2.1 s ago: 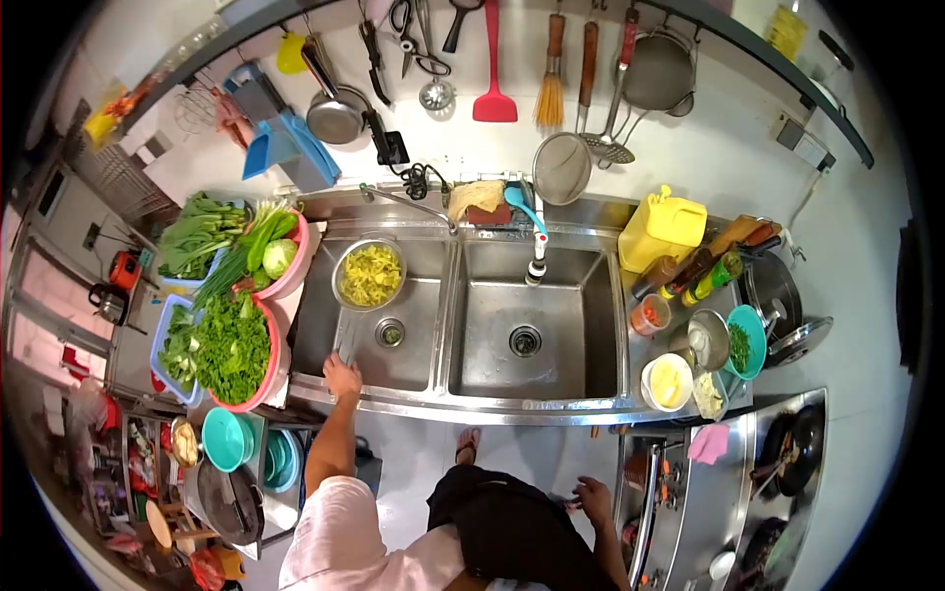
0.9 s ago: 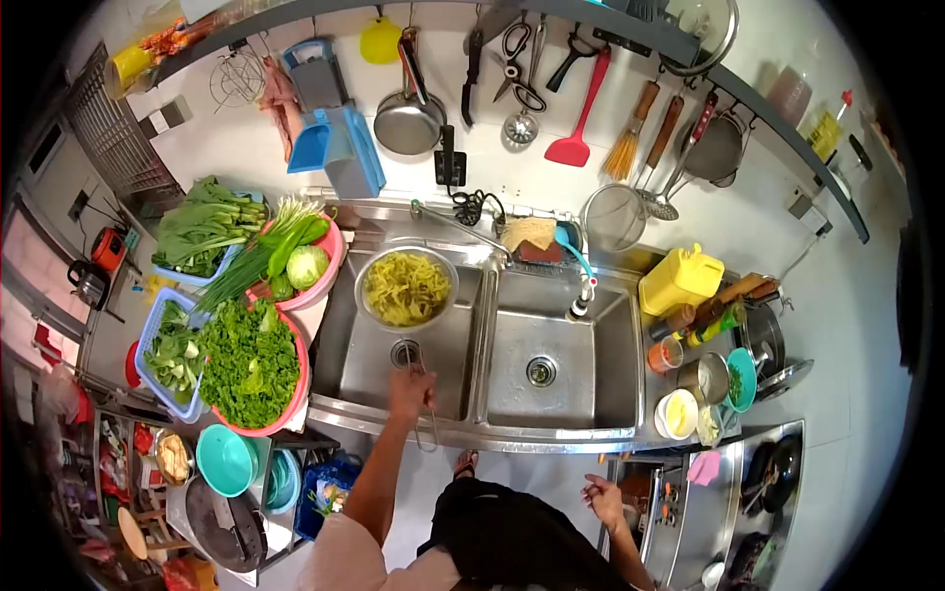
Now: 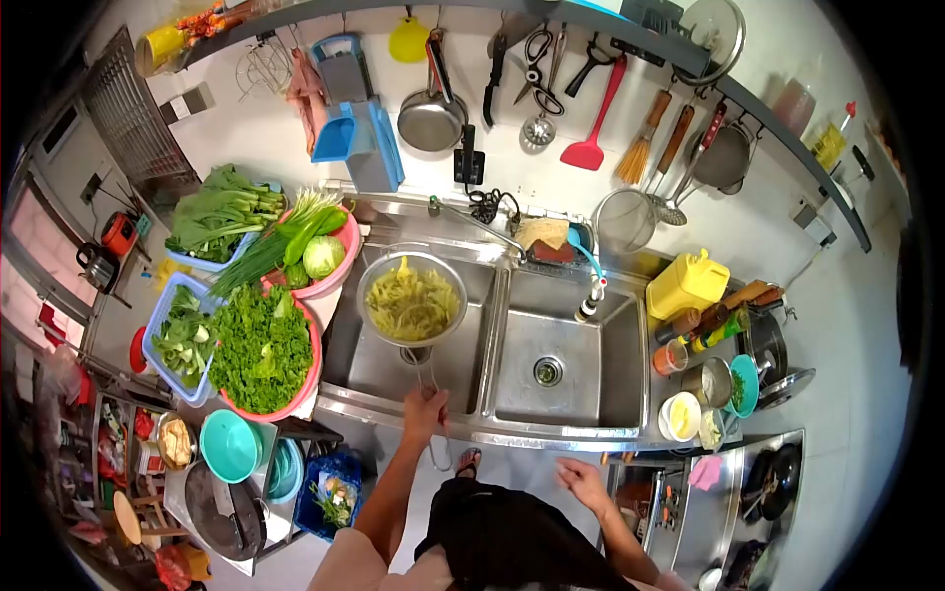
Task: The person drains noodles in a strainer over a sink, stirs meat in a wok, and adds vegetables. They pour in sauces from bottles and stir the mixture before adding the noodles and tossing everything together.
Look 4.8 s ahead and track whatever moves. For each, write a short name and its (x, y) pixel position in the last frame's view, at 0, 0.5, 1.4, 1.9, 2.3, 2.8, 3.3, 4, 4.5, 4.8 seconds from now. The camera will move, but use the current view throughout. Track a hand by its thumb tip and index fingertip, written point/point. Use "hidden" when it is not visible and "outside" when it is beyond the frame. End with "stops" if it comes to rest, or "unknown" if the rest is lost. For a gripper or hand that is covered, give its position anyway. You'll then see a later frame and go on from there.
metal strainer of yellow pickled greens: (412, 298) (457, 314) (469, 374) (613, 439) (713, 508) (714, 543) stops
empty teal plastic bowl: (232, 445) (232, 445) (350, 462) (504, 529) (611, 550) (698, 553) (697, 551) (702, 559) stops
left hand: (445, 389)/(440, 394) (506, 420)/(494, 407) (356, 491)/(348, 482) (595, 471)/(598, 469) (685, 526)/(684, 525) (698, 546)/(698, 546) (703, 541)/(696, 541) (708, 545)/(704, 543) stops
right hand: (563, 467)/(558, 459) (464, 401)/(470, 401) (504, 456)/(512, 454) (595, 511)/(605, 511) (668, 552)/(671, 557) (685, 549)/(683, 554) (716, 549)/(730, 547) (732, 546)/(742, 538) (784, 532)/(787, 523) (805, 504)/(811, 499)

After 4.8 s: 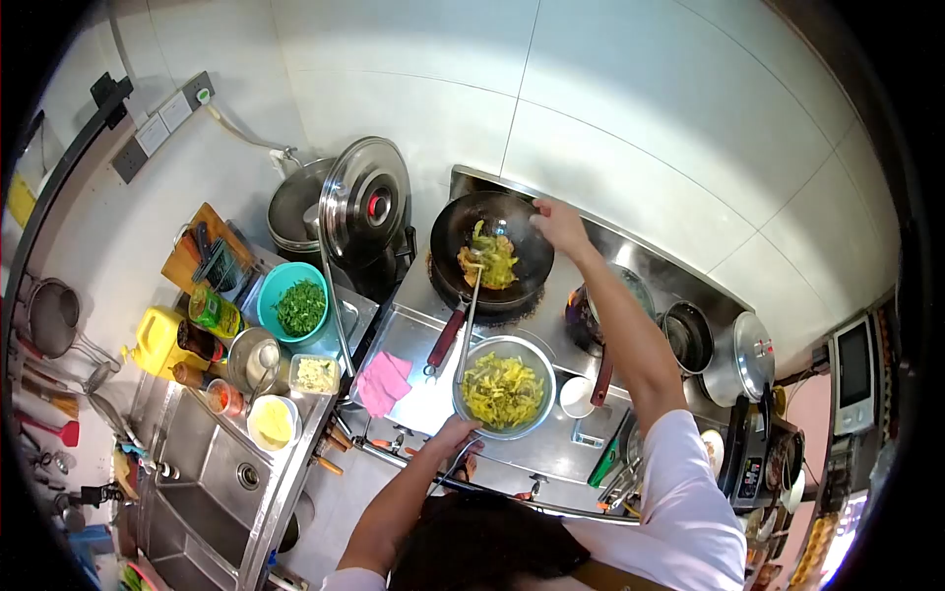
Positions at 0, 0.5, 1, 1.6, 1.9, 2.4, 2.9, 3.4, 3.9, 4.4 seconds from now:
metal strainer of yellow pickled greens: (503, 387) (499, 407) (374, 526) outside outside outside outside outside hidden hidden
empty teal plastic bowl: (508, 434) (506, 454) hidden hidden hidden hidden hidden hidden outside outside
left hand: (483, 418)/(483, 416) (471, 439)/(472, 441) (366, 559)/(373, 562) outside outside outside outside outside outside unknown
right hand: (533, 215)/(537, 195) (535, 314)/(533, 306) (358, 516)/(356, 516) outside outside outside outside outside outside outside

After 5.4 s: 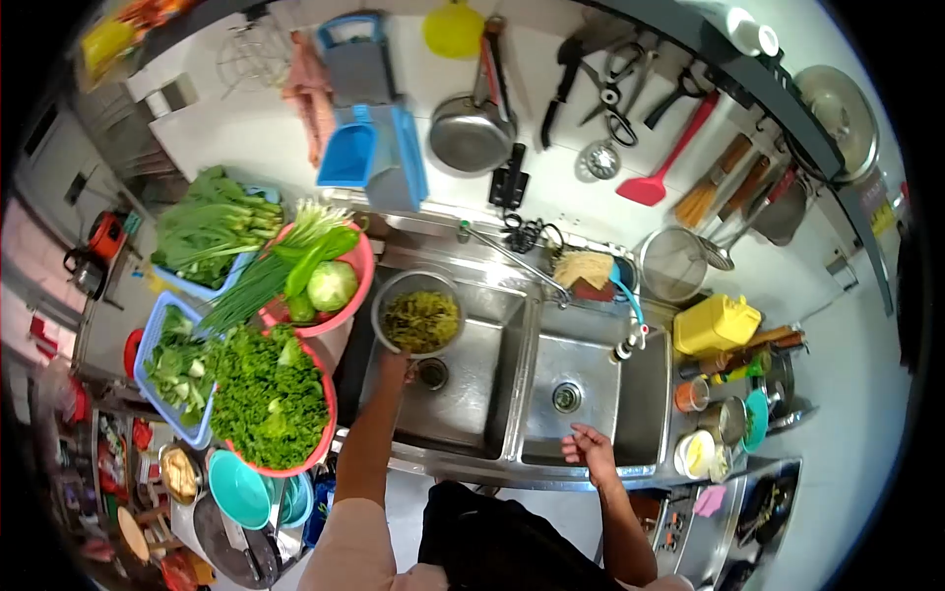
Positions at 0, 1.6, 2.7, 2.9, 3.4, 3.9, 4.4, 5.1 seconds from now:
long metal spatula: hidden (762, 523) (779, 547) (776, 537) (780, 533) (781, 543) (789, 537) (788, 539)
left hand: (407, 346)/(405, 350) (630, 333)/(627, 319) (712, 525)/(717, 516) (724, 527)/(727, 520) (744, 524)/(737, 524) (747, 531)/(745, 530) (760, 528)/(758, 527) (744, 525)/(742, 522)
right hand: (578, 429)/(571, 426) (632, 428)/(628, 421) (760, 567)/(759, 565) (757, 556)/(756, 554) (764, 555)/(763, 553) (759, 568)/(758, 566) (767, 562)/(764, 563) (768, 563)/(764, 561)

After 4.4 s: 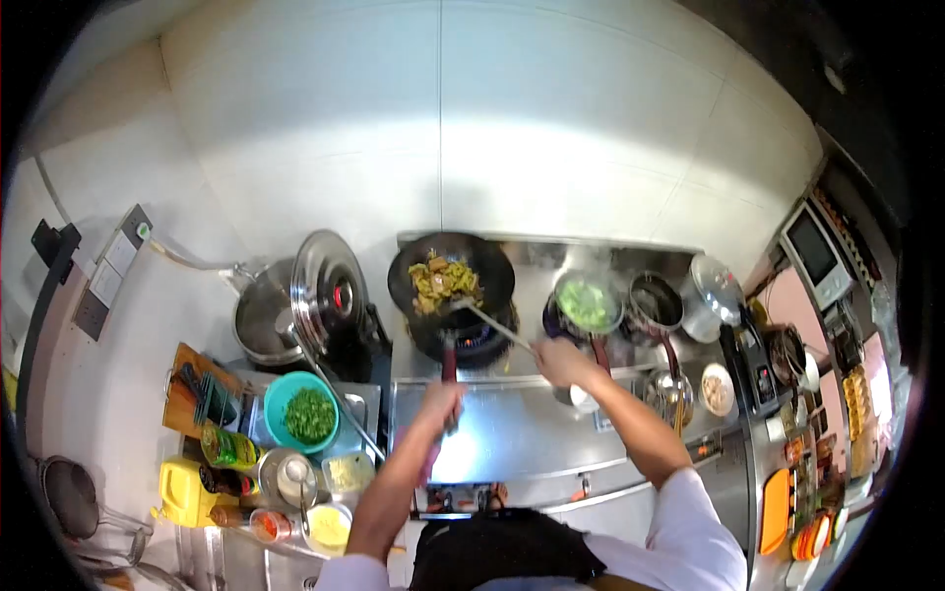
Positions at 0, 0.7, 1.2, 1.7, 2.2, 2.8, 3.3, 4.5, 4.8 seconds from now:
black wok with red handle: (450, 282) (458, 300) stops
long metal spatula: (496, 325) (507, 305) (476, 356) (495, 340) (526, 333) (481, 323) (488, 302) (514, 338) (494, 346)
left hand: (465, 387)/(460, 398) (465, 393)/(460, 397) (473, 393)/(468, 397) (470, 395)/(467, 396) (455, 397)/(463, 410) (426, 445)/(440, 448) (428, 453)/(440, 457) (450, 494)/(444, 493) (456, 490)/(451, 491)
right hand: (542, 361)/(544, 360) (551, 340)/(546, 341) (514, 400)/(505, 398) (550, 354)/(545, 355) (549, 352)/(544, 356) (525, 355)/(519, 338) (518, 348)/(517, 336) (538, 377)/(534, 360) (521, 391)/(519, 371)

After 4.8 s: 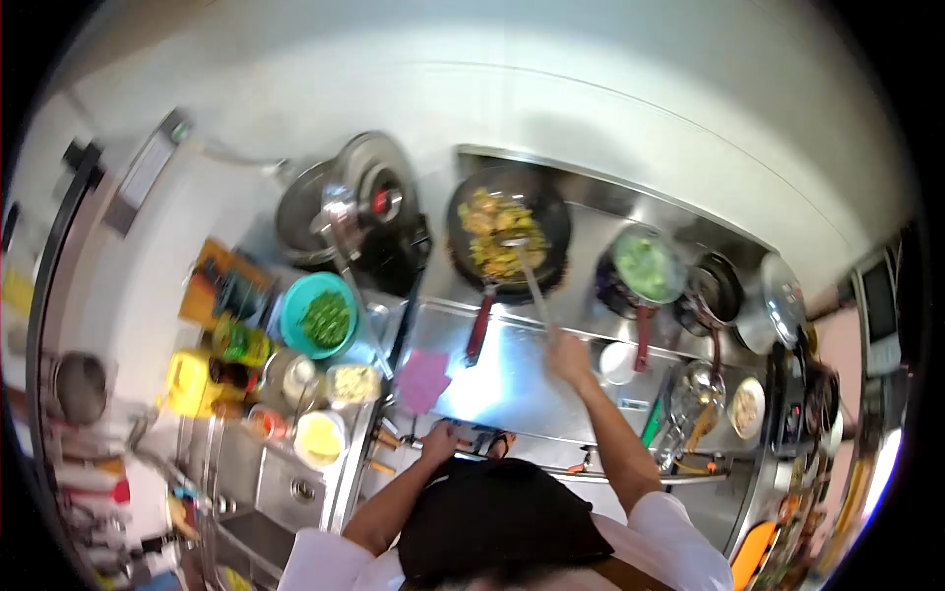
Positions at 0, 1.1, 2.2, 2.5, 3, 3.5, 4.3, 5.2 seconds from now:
long metal spatula: (532, 285) (510, 291) (479, 303) (387, 403) (375, 413) (417, 383) (566, 215) (336, 460)
left hand: (456, 427)/(451, 427) (272, 373)/(276, 376) (354, 395)/(359, 397) (352, 394)/(349, 398) (358, 400)/(354, 404) (361, 409)/(367, 411) (419, 453)/(423, 450) (327, 463)/(318, 465)
right hand: (549, 342)/(553, 319) (532, 339)/(532, 323) (533, 369)/(530, 355) (460, 436)/(454, 413) (436, 442)/(430, 427) (489, 423)/(477, 421) (584, 309)/(589, 281) (411, 487)/(403, 468)

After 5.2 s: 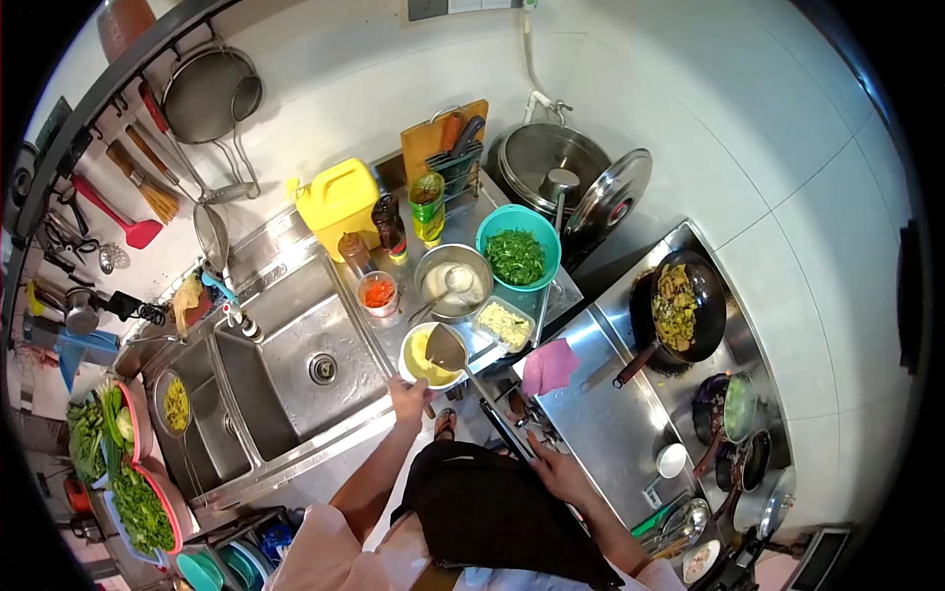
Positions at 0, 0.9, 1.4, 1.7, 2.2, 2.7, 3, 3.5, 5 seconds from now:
long metal spatula: (481, 392) (482, 398) (683, 370) (710, 345) (700, 373) (700, 373) (700, 373) (700, 373) (681, 355)
plastic cup of chopped red chili: (378, 294) (378, 294) (363, 304) (382, 307) (640, 359) (662, 362) (661, 357) (673, 344) (429, 278)
left hand: (423, 377)/(406, 371) (383, 341)/(375, 344) (357, 304)/(351, 308) (373, 325)/(366, 327) (623, 365)/(620, 361) (651, 357)/(651, 351) (651, 349)/(650, 343) (665, 338)/(662, 333) (407, 299)/(400, 299)
right hand: (534, 458)/(533, 437) (533, 472)/(525, 461) (661, 441)/(664, 424) (686, 405)/(698, 391) (665, 384)/(666, 376) (679, 377)/(684, 362) (685, 368)/(681, 367) (693, 354)/(690, 356) (670, 399)/(674, 390)

